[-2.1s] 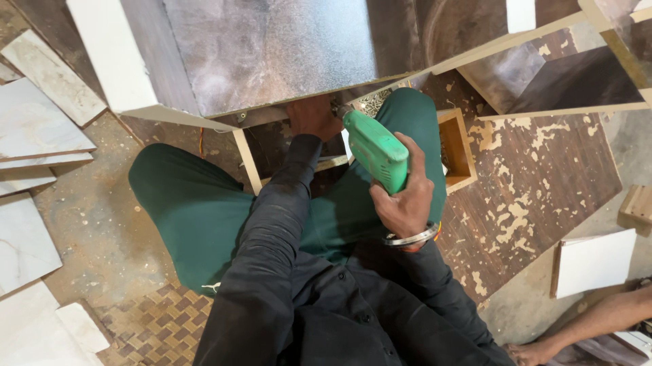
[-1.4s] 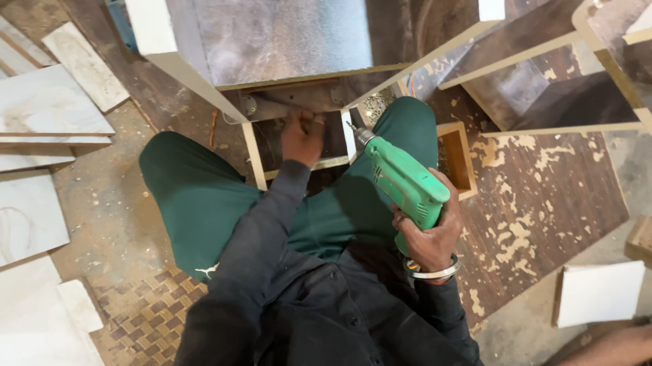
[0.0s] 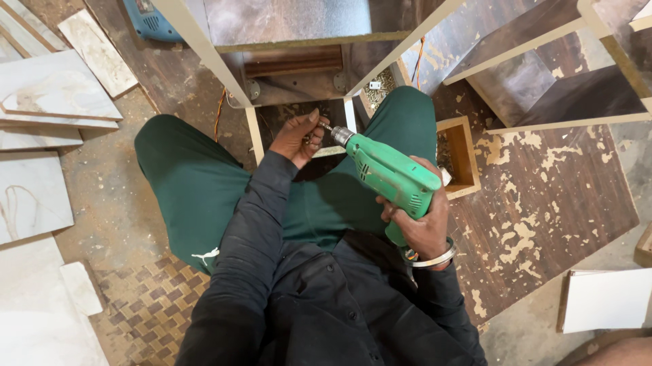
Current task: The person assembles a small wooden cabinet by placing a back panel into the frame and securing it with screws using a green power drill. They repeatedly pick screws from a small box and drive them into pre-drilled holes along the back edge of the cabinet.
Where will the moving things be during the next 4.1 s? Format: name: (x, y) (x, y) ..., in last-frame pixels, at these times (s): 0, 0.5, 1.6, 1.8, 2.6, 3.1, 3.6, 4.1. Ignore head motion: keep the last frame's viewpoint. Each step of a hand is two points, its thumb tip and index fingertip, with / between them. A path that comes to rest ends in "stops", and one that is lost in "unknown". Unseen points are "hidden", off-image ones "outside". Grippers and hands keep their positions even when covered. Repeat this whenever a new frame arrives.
green power drill: (393, 177) (430, 166) (413, 168) (402, 159) (380, 142) (369, 134) (360, 116) (369, 124)
left hand: (314, 112)/(324, 120) (341, 123)/(342, 132) (359, 110)/(338, 88) (362, 111)/(339, 93) (359, 110)/(343, 98) (363, 113)/(353, 96) (365, 117)/(352, 97) (362, 121)/(347, 104)
right hand: (392, 203)/(413, 157) (417, 192)/(431, 166) (404, 197)/(431, 159) (397, 189)/(423, 147) (376, 170)/(402, 129) (372, 161)/(393, 114) (369, 138)/(383, 81) (370, 134)/(383, 113)

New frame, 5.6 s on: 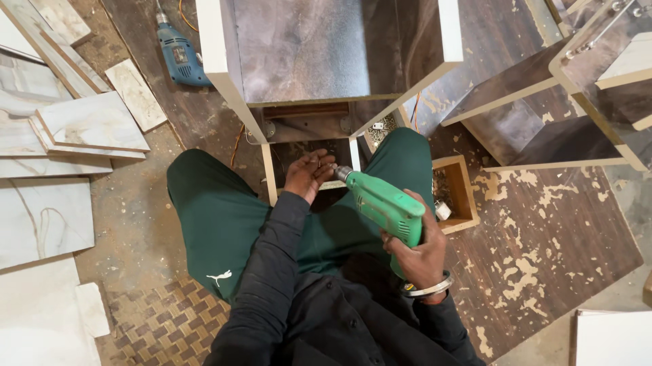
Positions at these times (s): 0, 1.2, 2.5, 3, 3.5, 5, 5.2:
green power drill: (386, 207) (378, 216) (420, 208) (399, 188) (384, 180) (381, 181) (395, 194)
left hand: (314, 154)/(322, 152) (313, 160)/(320, 165) (364, 140)/(341, 135) (365, 148)/(343, 127) (358, 150)/(345, 130) (363, 153)/(350, 137) (367, 142)/(348, 127)
right hand: (390, 234)/(405, 192) (384, 240)/(400, 199) (413, 234)/(441, 199) (398, 213)/(420, 178) (384, 205)/(405, 170) (382, 205)/(404, 167) (394, 219)/(417, 183)

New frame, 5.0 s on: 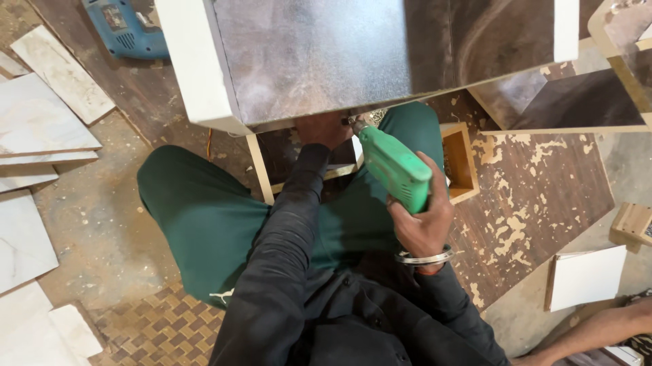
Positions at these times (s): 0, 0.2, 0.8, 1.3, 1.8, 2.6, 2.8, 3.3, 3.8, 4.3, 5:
green power drill: (394, 169) (409, 181) (405, 196) (396, 204) (399, 203) (447, 189) (455, 193) (448, 198) (415, 178) (411, 173) (397, 164)
left hand: (355, 123)/(339, 106) (362, 112)/(338, 96) (311, 140)/(321, 134) (301, 140)/(313, 138) (314, 139)/(325, 144) (345, 138)/(321, 139) (366, 116)/(336, 102) (360, 113)/(334, 102) (364, 116)/(337, 107) (363, 121)/(337, 108) (365, 121)/(337, 102)
right hand: (396, 196)/(422, 153) (409, 209)/(434, 167) (407, 225)/(428, 182) (398, 231)/(417, 186) (399, 229)/(418, 186) (443, 217)/(458, 188) (449, 222)/(468, 192) (442, 227)/(467, 190) (414, 207)/(436, 166) (409, 200)/(432, 161) (397, 192)/(420, 151)

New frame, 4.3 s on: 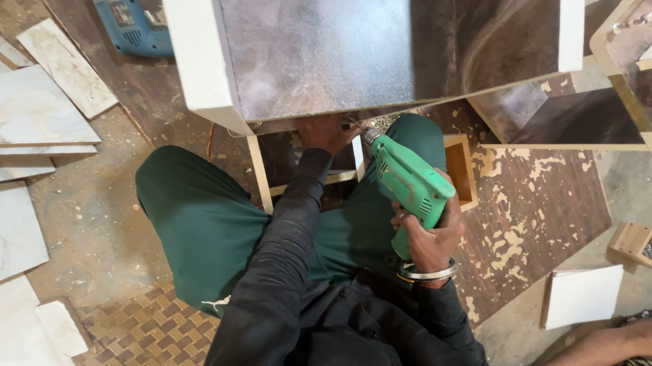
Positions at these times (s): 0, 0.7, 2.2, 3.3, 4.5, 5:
green power drill: (410, 181) (396, 171) (375, 151) (375, 163) (386, 208) (377, 210)
left hand: (363, 128)/(338, 115) (366, 128)/(339, 108) (358, 125)/(347, 108) (350, 131)/(341, 121) (313, 152)/(319, 140) (297, 141)/(307, 137)
right hand: (406, 208)/(431, 170) (394, 199)/(419, 159) (378, 175)/(399, 120) (378, 176)/(394, 156) (392, 238)/(406, 188) (384, 240)/(395, 189)

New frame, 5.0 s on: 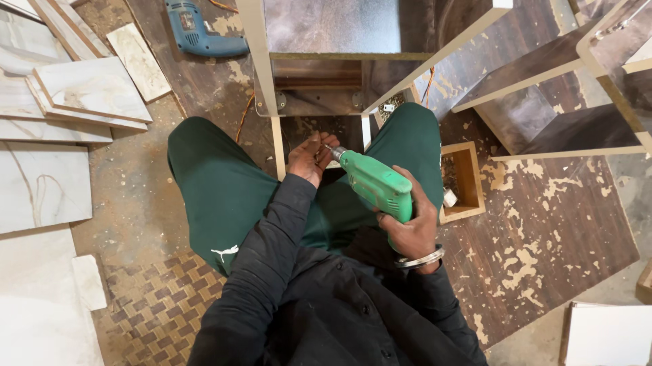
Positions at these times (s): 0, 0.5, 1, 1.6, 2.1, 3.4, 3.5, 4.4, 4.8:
green power drill: (378, 185) (373, 185) (377, 182) (396, 134) (376, 107) (369, 112) (368, 110) (373, 177) (369, 177)
left hand: (316, 135)/(325, 133) (311, 133)/(321, 135) (316, 134)/(326, 137) (345, 109)/(352, 99) (354, 106)/(363, 86) (329, 138)/(329, 124) (329, 134)/(330, 116) (303, 142)/(306, 136) (297, 145)/(303, 141)
right hand: (383, 213)/(395, 167) (379, 214)/(390, 168) (382, 213)/(394, 167) (395, 159)/(419, 115) (373, 124)/(399, 86) (355, 120)/(379, 106) (357, 121)/(380, 105) (375, 193)/(390, 160) (371, 192)/(383, 161)

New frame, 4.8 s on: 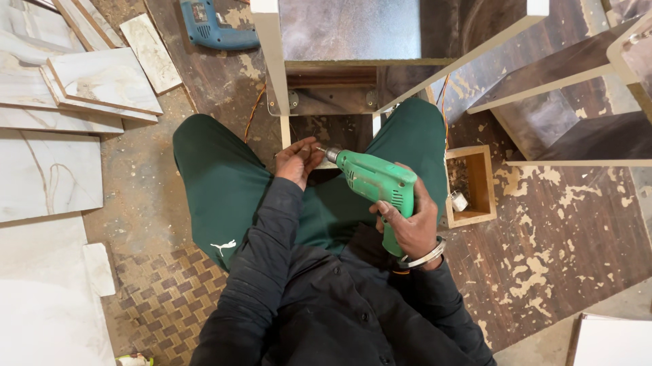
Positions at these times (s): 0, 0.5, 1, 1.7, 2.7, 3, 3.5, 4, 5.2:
green power drill: (379, 183) (382, 182) (384, 179) (367, 187) (390, 185) (394, 186) (393, 189) (398, 191) (356, 98)
left hand: (307, 144)/(313, 139) (312, 140)/(317, 139) (312, 136)/(319, 142) (298, 136)/(307, 142) (306, 139)/(321, 137) (309, 140)/(322, 137) (307, 137)/(325, 139) (309, 129)/(327, 136) (265, 30)/(274, 15)
right hand: (380, 200)/(395, 167) (383, 197)/(396, 165) (383, 200)/(397, 166) (367, 213)/(388, 171) (392, 208)/(409, 171) (398, 208)/(410, 171) (400, 214)/(411, 173) (393, 217)/(415, 169) (338, 58)/(341, 54)

